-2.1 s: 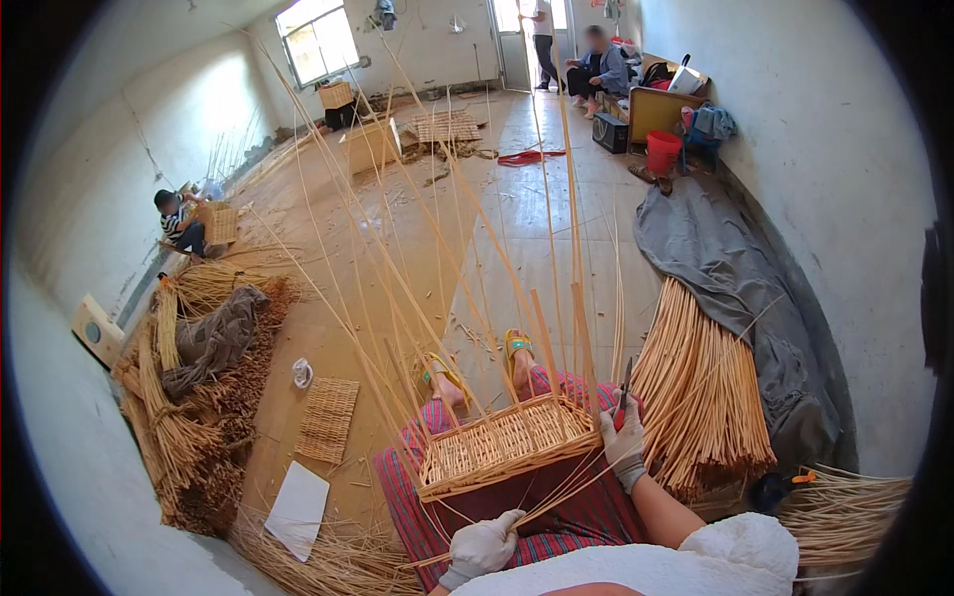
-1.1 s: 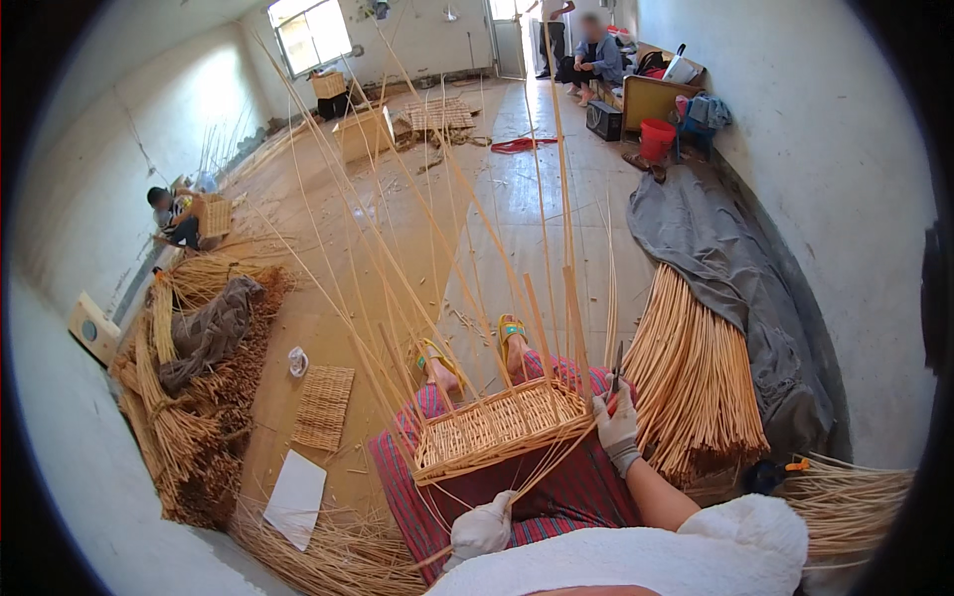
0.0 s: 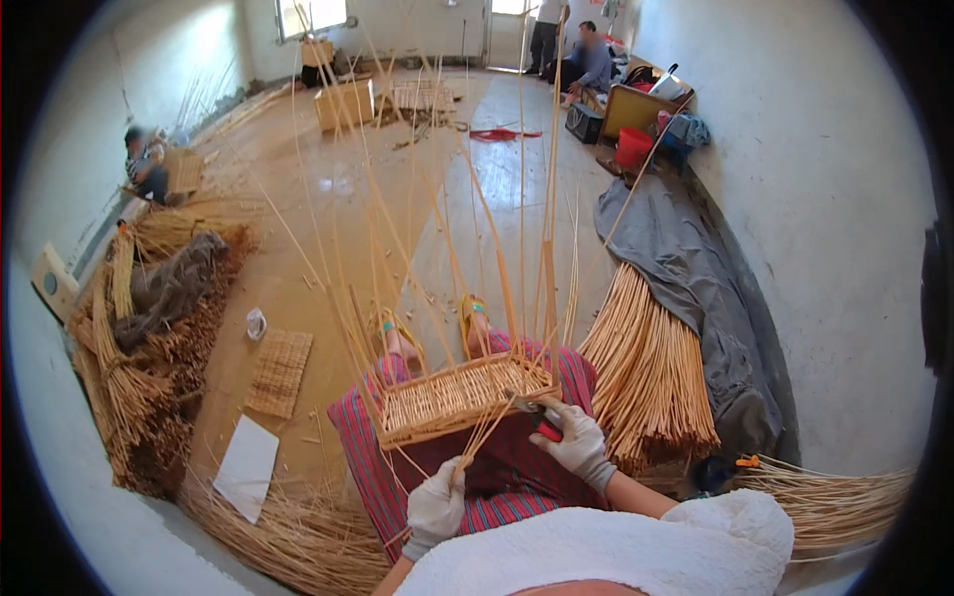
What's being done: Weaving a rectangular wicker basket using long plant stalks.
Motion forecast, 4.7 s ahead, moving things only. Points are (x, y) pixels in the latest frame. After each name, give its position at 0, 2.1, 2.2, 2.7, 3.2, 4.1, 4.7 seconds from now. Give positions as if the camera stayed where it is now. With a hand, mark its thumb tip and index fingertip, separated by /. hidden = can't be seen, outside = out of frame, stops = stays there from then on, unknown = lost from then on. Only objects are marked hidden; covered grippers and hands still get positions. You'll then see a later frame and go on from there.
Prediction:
red-handled pruning shears: (540, 417) (430, 443) (428, 443) (496, 463) (487, 449) (579, 396) (578, 390)
bunch of thin wicker stalk ends: (471, 448) (456, 438) (463, 437) (365, 484) (341, 463) hidden hidden
left hand: (462, 476)/(465, 459) (461, 454)/(458, 446) (466, 455)/(462, 445) (420, 443)/(414, 426) (349, 455)/(351, 453) (514, 419)/(517, 390) (546, 396)/(541, 375)
right hand: (540, 438)/(556, 399) (452, 453)/(443, 430) (452, 451)/(443, 425) (505, 479)/(499, 451) (494, 468)/(490, 434) (569, 398)/(559, 399) (565, 401)/(554, 401)

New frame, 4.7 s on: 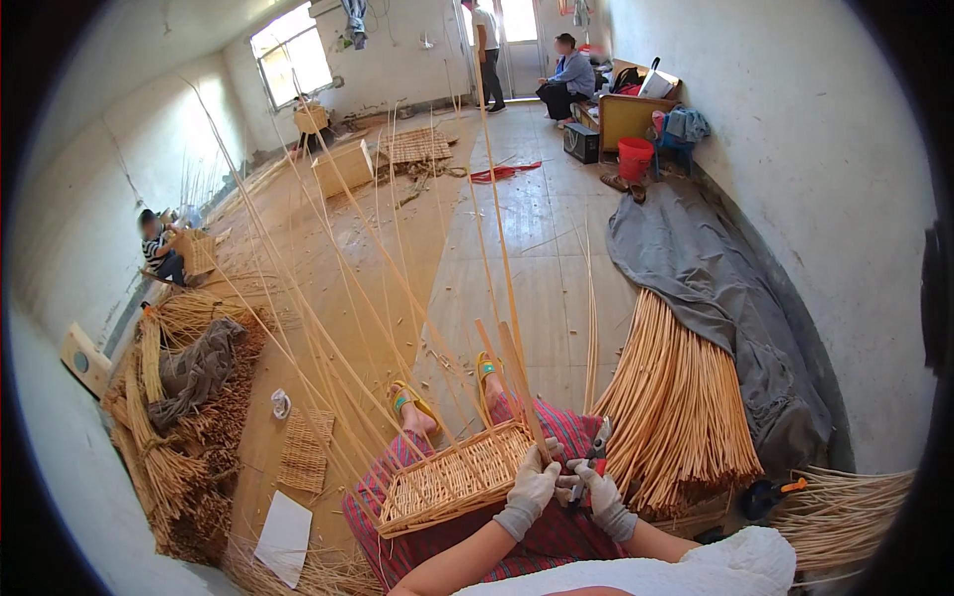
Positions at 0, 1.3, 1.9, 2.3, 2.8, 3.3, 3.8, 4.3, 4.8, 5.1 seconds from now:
left hand: (559, 465)/(554, 442) (557, 481)/(546, 457) stops

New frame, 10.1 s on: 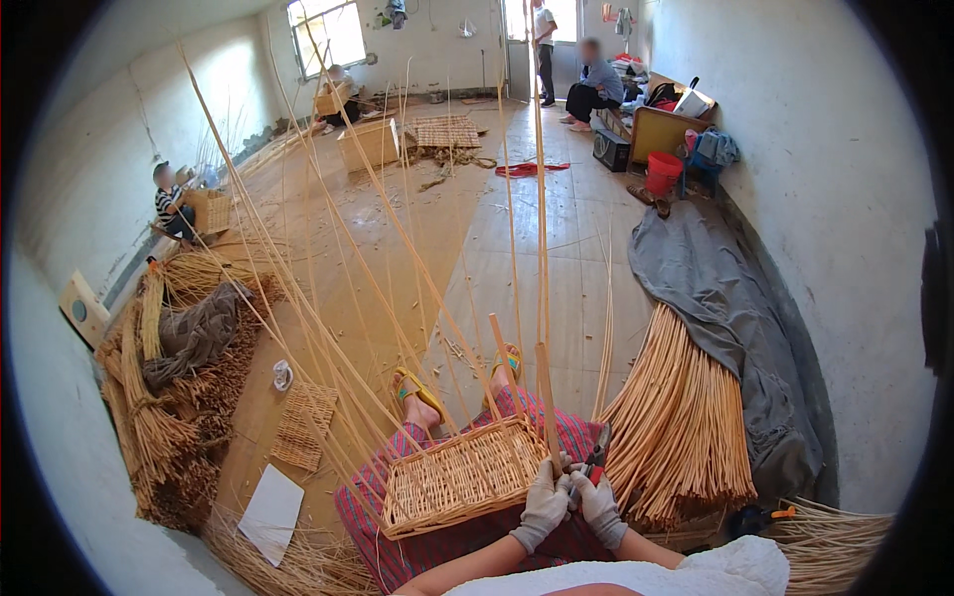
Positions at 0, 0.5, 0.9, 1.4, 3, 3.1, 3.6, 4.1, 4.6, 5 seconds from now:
red-handled pruning shears: (596, 459) (596, 459) (598, 459) (597, 459) (617, 455) stops
left hand: (565, 477)/(565, 456) (566, 476)/(566, 458) (567, 477)/(566, 457) (567, 476)/(566, 456) (570, 486)/(561, 459) (552, 506)/(551, 481) (513, 522)/(516, 516) stops
right hand: (577, 473)/(572, 472) (575, 473)/(571, 473) (577, 473)/(571, 473) (577, 472)/(572, 472) (601, 464)/(595, 465) (608, 453)/(601, 455) (609, 446)/(600, 449) stops

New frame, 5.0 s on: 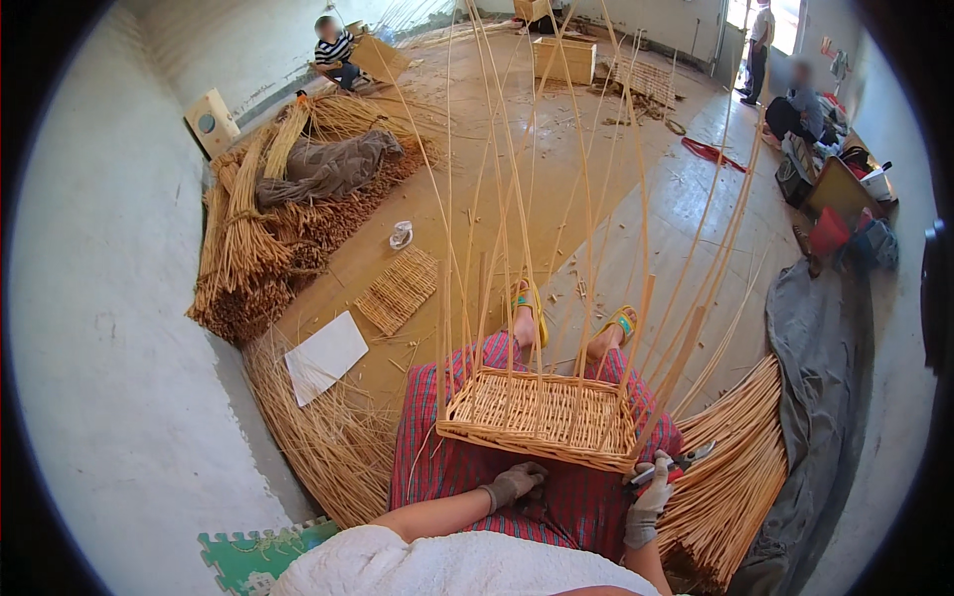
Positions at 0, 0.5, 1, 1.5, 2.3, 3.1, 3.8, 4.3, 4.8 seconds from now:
rectangular wicker basket with upright stakes: (538, 419) (538, 419) (538, 419) (538, 419) (544, 411) (584, 425) (563, 421) (553, 414) (554, 413)
red-handled pruning shears: (672, 466) (674, 466) (670, 464) (671, 463) (671, 464) (698, 469) (663, 440) (647, 444) (678, 480)
single long wicker stalk: hidden hidden hidden hidden hidden hidden hidden (673, 378) (649, 477)
left hand: (544, 476)/(547, 473) (544, 475)/(547, 473) (540, 475)/(542, 472) (539, 477)/(543, 471) (629, 461)/(637, 444) (537, 499)/(547, 490) (504, 435)/(494, 407) (558, 448)/(590, 434) (567, 461)/(586, 451)
right hand: (665, 459)/(660, 452) (666, 460)/(658, 453) (658, 459)/(653, 455) (659, 459)/(652, 455) (655, 460)/(651, 456) (670, 464)/(682, 461) (628, 444)/(633, 434) (623, 456)/(635, 445) (638, 496)/(642, 481)

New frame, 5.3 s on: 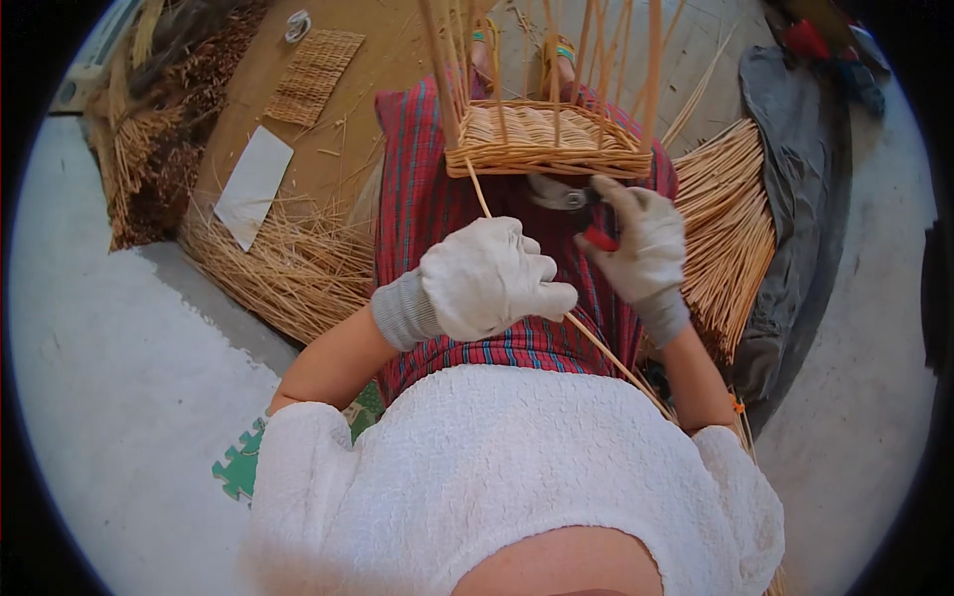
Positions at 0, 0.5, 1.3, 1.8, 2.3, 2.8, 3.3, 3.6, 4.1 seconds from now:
rectangular wicker basket with upright stakes: (549, 140) (549, 140) (549, 140) (549, 140) (549, 140) (549, 140) (540, 130) (528, 136) (508, 148)
red-handled pruning shears: (578, 212) (523, 185) (664, 207) hidden (657, 202) (662, 187) (656, 185) (655, 192) (705, 170)
left hand: (534, 309)/(536, 305) (539, 311)/(551, 305) (319, 290)/(310, 295) (408, 163)/(401, 145) (454, 192)/(437, 150) (451, 190)/(435, 153) (568, 209)/(581, 163) (628, 167)/(619, 136) (498, 205)/(508, 181)
right hand: (596, 234)/(608, 179) (535, 215)/(549, 158) (663, 200)/(649, 199) (839, 38)/(827, 51) (650, 187)/(640, 190) (657, 182)/(639, 184) (646, 185)/(626, 183) (649, 183)/(631, 179) (692, 156)/(684, 156)

